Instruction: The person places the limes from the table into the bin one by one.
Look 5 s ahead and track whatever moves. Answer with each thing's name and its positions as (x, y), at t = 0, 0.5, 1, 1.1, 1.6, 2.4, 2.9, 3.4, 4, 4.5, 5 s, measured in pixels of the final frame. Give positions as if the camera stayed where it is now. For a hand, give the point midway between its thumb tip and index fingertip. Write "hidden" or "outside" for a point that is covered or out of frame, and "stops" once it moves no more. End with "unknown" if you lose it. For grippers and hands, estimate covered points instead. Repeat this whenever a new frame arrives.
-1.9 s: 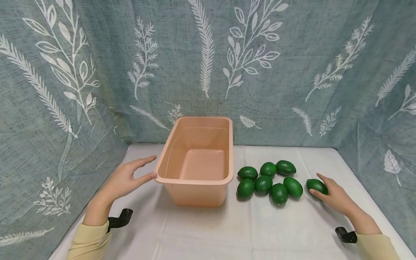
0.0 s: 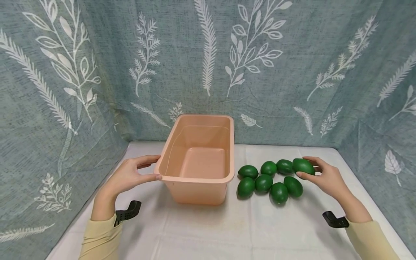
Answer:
green lime: (303, 167) (282, 154) (260, 145) (256, 144) (234, 138) (210, 137) (216, 176) stops
right hand: (289, 163) (269, 150) (248, 142) (244, 141) (222, 135) (200, 132) (213, 132) (239, 144) (267, 162) (282, 173) (283, 180)

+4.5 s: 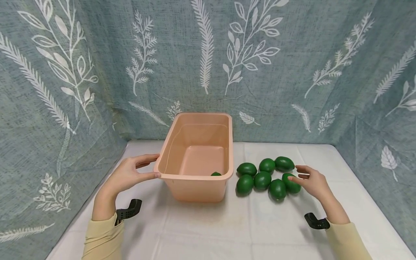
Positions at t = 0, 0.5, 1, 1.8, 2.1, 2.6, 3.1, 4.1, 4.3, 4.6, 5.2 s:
green lime: (291, 183) (291, 183) (290, 184) (290, 169) (284, 161) (269, 147) (248, 135) (203, 140) (199, 174) (199, 174) hidden
right hand: (280, 170) (281, 177) (280, 178) (278, 164) (273, 156) (259, 143) (238, 133) (198, 132) (203, 132) (217, 133) (246, 142)

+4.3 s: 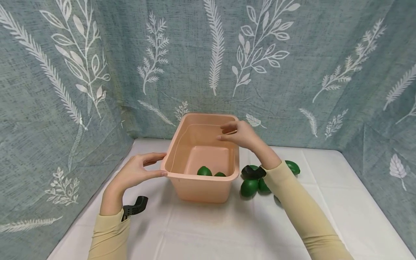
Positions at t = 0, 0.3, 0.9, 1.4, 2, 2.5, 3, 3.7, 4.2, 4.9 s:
green lime: (277, 199) (277, 199) (277, 199) (277, 199) (277, 199) (284, 193) (284, 193) (285, 184) (280, 169) (267, 152)
right hand: (210, 132) (225, 134) (253, 144) (268, 155) (274, 174) (273, 185) (272, 188) (272, 178) (267, 164) (255, 148)

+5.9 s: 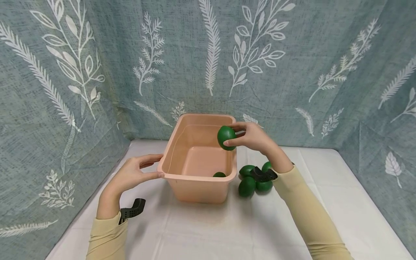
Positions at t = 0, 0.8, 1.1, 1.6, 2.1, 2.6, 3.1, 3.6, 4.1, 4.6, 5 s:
green lime: (227, 138) (190, 172) stops
green lime: (288, 167) (288, 167) (288, 167) (288, 167) (288, 167) (288, 167) (288, 167) (287, 167) (288, 166) (289, 161) (285, 154)
right hand: (217, 134) (208, 128) (221, 131) (250, 141) (268, 148) (277, 158) (277, 162) (275, 164) (275, 164) (277, 158) (273, 151)

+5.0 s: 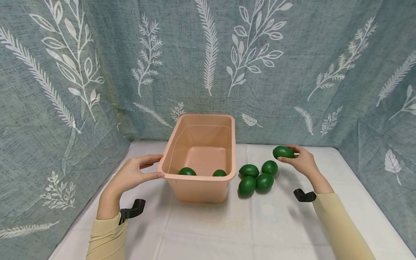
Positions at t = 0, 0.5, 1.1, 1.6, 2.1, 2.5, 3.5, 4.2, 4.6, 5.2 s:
green lime: (283, 153) (272, 144) (257, 135) (235, 128) (219, 129) (219, 161) stops
right hand: (272, 150) (260, 141) (245, 133) (224, 127) (207, 128) (202, 127) (244, 143) (262, 153) (263, 158) (260, 163)

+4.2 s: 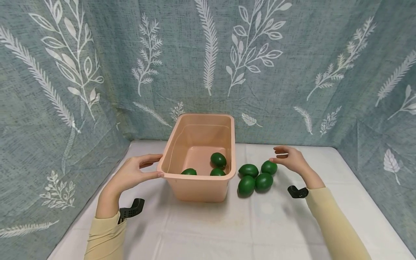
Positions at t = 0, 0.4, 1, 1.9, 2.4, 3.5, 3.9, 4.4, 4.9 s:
green lime: (269, 168) (269, 168) (269, 168) (268, 169) (272, 163) (259, 145) (247, 137) (225, 132) (198, 145)
right hand: (261, 152) (262, 158) (260, 163) (259, 166) (263, 160) (251, 143) (239, 136) (218, 131) (198, 130)

